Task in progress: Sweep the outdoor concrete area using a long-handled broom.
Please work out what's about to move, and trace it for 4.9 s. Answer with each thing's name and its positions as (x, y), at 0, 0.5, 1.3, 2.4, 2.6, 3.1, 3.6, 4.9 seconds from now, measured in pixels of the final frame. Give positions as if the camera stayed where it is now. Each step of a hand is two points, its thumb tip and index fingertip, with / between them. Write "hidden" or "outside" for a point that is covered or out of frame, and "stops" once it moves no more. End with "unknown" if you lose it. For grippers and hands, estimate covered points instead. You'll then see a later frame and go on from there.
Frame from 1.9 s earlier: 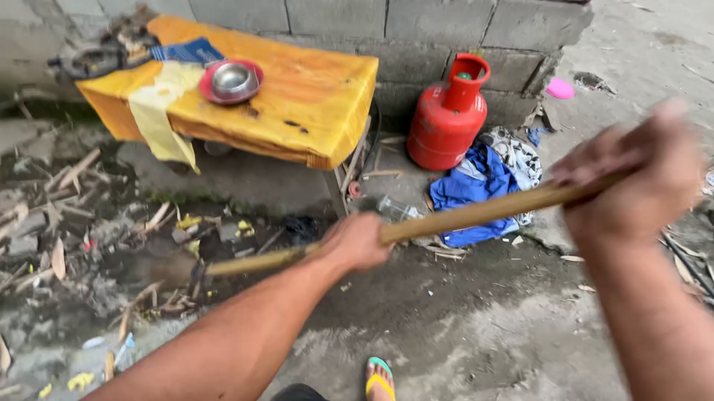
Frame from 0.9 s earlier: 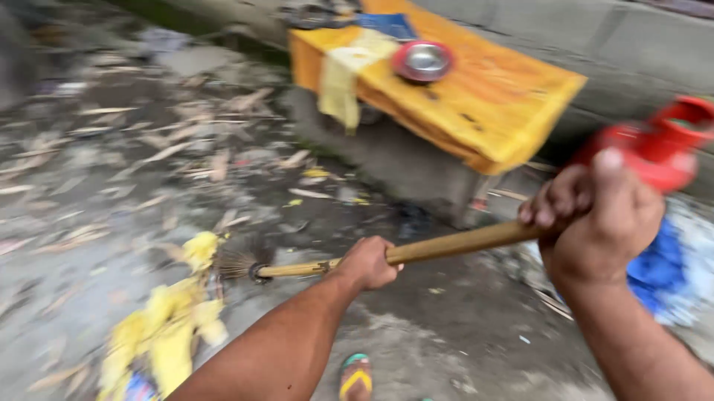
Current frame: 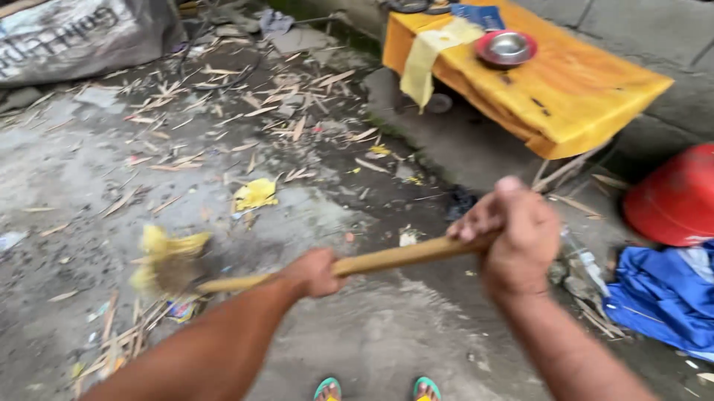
long-handled bamboo broom: (329, 268) (413, 248) (456, 211) (514, 229) (509, 234) (522, 230) (502, 210) (463, 143)
large crumpled yellow plastic scrap: (167, 256) (82, 320) hidden hidden hidden hidden hidden hidden
left hand: (345, 281)/(345, 273) (437, 263)/(436, 255) (475, 231)/(465, 220) (515, 264)/(514, 256) (514, 263)/(514, 258) (519, 263)/(520, 262) (495, 242)/(493, 232) (473, 180)/(472, 165)
right hand: (509, 181)/(501, 219) outside outside outside outside outside outside (639, 56)/(614, 115)

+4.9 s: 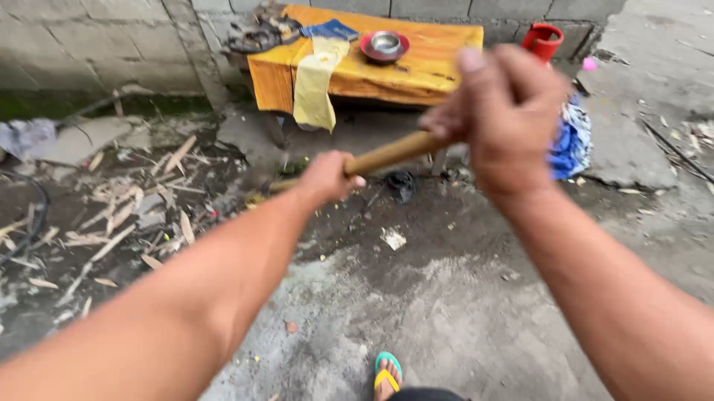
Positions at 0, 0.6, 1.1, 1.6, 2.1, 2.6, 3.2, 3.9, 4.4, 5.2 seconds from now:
long-handled bamboo broom: (346, 168) (253, 247) (287, 233) (316, 196) (276, 259) (362, 185) (375, 178) (339, 157) (328, 169) (180, 232)
left hand: (363, 185)/(354, 172) (287, 251)/(273, 248) (313, 243)/(311, 231) (340, 205)/(329, 191) (305, 268)/(293, 257) (382, 205)/(379, 190) (385, 201)/(376, 188) (355, 182)/(347, 169) (343, 199)/(339, 185) (228, 236)/(215, 239)
right hand: (477, 51)/(479, 104) (402, 109)/(416, 147) (365, 104)/(376, 144) (487, 46)/(499, 113) (397, 125)/(407, 159) (542, 62)/(533, 120) (582, 40)/(573, 90) outside/(487, 4) outside/(464, 43) (333, 59)/(341, 95)

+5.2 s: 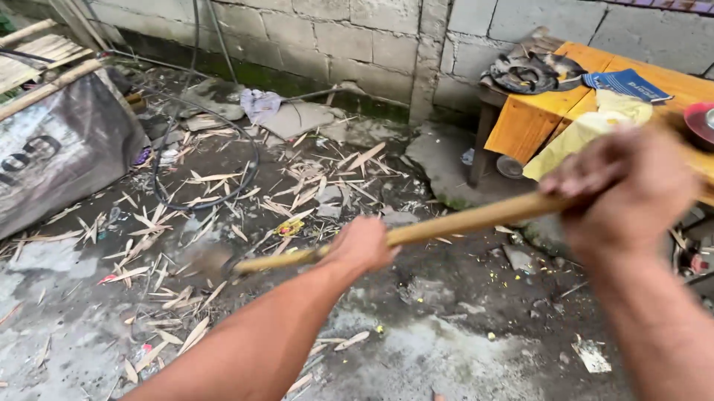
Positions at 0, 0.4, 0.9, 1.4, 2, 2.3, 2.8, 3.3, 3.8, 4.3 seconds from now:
long-handled bamboo broom: (374, 242) (414, 229) (480, 194) (509, 179) (485, 192) (456, 162) (331, 214) (298, 241) (354, 189) (321, 251)
left hand: (395, 252)/(380, 249) (425, 249)/(416, 241) (496, 216)/(472, 210) (519, 206)/(497, 206) (501, 215)/(481, 213) (477, 172)/(464, 170) (355, 229)/(351, 225) (333, 249)/(333, 244) (388, 197)/(385, 190) (345, 263)/(349, 257)
right hand: (629, 133)/(621, 173) (593, 125)/(581, 176) outside outside outside (692, 50)/(693, 84) (478, 95)/(472, 108) (382, 106)/(394, 137) (543, 5)/(540, 62) (498, 119)/(505, 147)

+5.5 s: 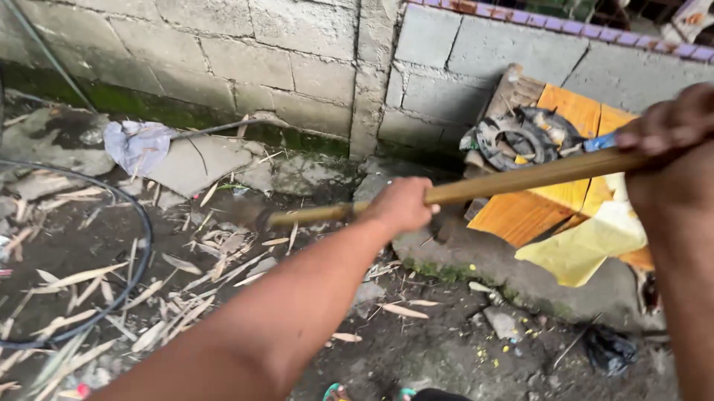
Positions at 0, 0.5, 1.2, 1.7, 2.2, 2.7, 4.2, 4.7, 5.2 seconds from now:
long-handled bamboo broom: (415, 198) (302, 291) (276, 304) (352, 255) (309, 334) (301, 307) (323, 234) (234, 319) (265, 240)
left hand: (435, 208)/(430, 201) (341, 288)/(334, 278) (311, 303)/(303, 290) (378, 256)/(375, 240) (343, 321)/(337, 306) (336, 292)/(328, 277) (362, 232)/(343, 230) (275, 308)/(265, 307) (311, 235)/(303, 230)
right hand: (711, 98)/(679, 147) (476, 157)/(483, 185) (401, 197)/(409, 227) (583, 152)/(582, 187) (507, 224)/(512, 252) (453, 208)/(460, 255) (575, 38)/(557, 87) (354, 173)/(361, 202) (446, 71)/(445, 124)

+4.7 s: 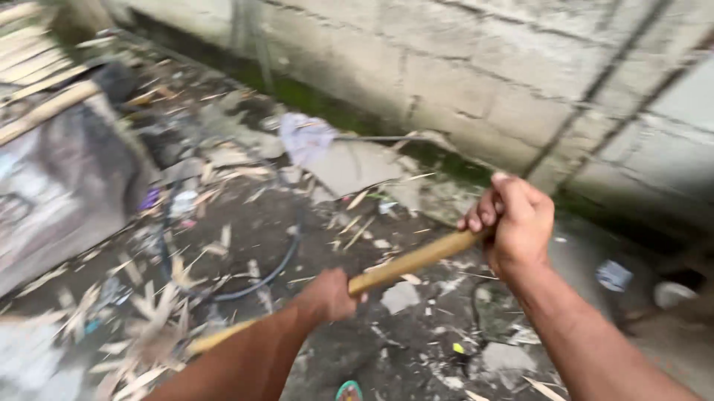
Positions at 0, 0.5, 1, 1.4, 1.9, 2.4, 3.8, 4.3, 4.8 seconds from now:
long-handled bamboo broom: (340, 291) (390, 222) (342, 293) (430, 241) (322, 295) (188, 302) (179, 250) (210, 229) (211, 221)
left hand: (366, 295)/(353, 292) (423, 231)/(411, 226) (374, 296)/(357, 290) (452, 251)/(436, 243) (357, 290)/(354, 284) (251, 289)/(247, 280) (215, 246)/(209, 246) (237, 227)/(237, 222) (239, 220)/(236, 217)
right hand: (507, 173)/(506, 204) (667, 79)/(643, 136) (557, 187)/(555, 212) outside/(711, 170) (547, 157)/(528, 199) (259, 174)/(256, 217) (335, 44)/(337, 79) (367, 14)/(362, 60) (383, 27)/(375, 70)

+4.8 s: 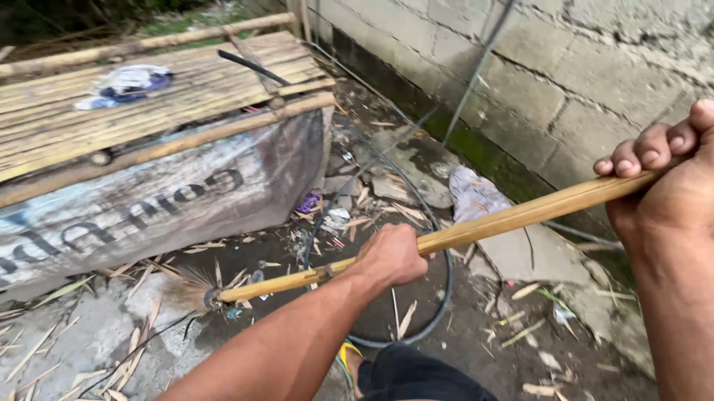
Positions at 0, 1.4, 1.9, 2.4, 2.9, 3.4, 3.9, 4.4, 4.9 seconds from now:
long-handled bamboo broom: (404, 250) (424, 215) (428, 230) (430, 231) (388, 270) (348, 276) (336, 260) (313, 309) (297, 300)
left hand: (427, 256)/(416, 250) (442, 229)/(440, 216) (457, 239)/(441, 234) (461, 238)/(442, 232) (407, 279)/(403, 268) (374, 282)/(366, 281) (362, 262)/(358, 252) (338, 305)/(337, 298) (328, 297)/(327, 295)
right hand: (704, 117)/(673, 159) outside outside (704, 104)/(695, 144) (598, 136)/(586, 171) (512, 133)/(501, 158) (529, 109)/(523, 151) (499, 140)/(497, 181) (444, 150)/(442, 188)

